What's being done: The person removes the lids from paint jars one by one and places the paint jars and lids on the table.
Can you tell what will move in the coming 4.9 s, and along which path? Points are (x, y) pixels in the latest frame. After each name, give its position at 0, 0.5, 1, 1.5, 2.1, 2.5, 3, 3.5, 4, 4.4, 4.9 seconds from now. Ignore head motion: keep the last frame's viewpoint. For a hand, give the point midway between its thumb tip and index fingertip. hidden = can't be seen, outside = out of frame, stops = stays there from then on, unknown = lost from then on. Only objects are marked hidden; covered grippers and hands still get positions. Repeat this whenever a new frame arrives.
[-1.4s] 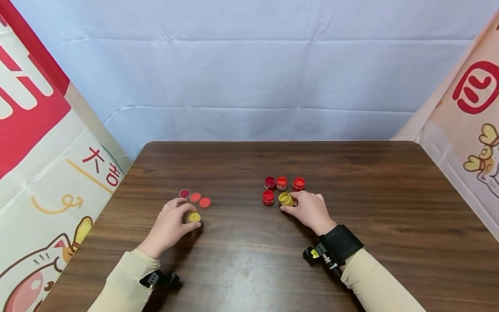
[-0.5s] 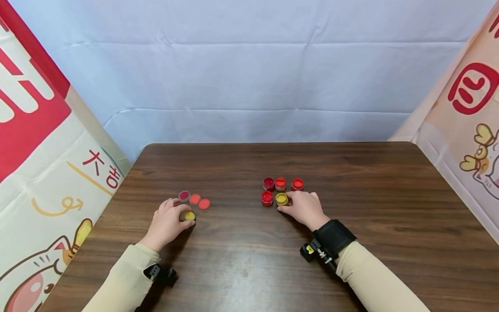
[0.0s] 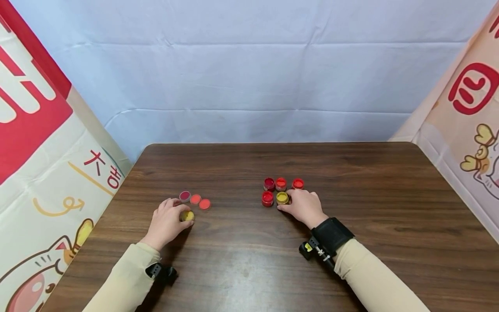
blue paint jar with lid: hidden hidden (311, 213) (313, 214) (288, 220) (279, 209) (277, 215) (276, 221) (277, 219) stops
left hand: (198, 216) (197, 216) (204, 210) (242, 209) (295, 217) (289, 209) (286, 213) (286, 223) (287, 221) stops
right hand: (287, 203) (288, 203) (308, 213) (315, 219) (290, 225) (282, 216) (277, 222) (276, 228) (277, 226) (277, 225) (276, 220)

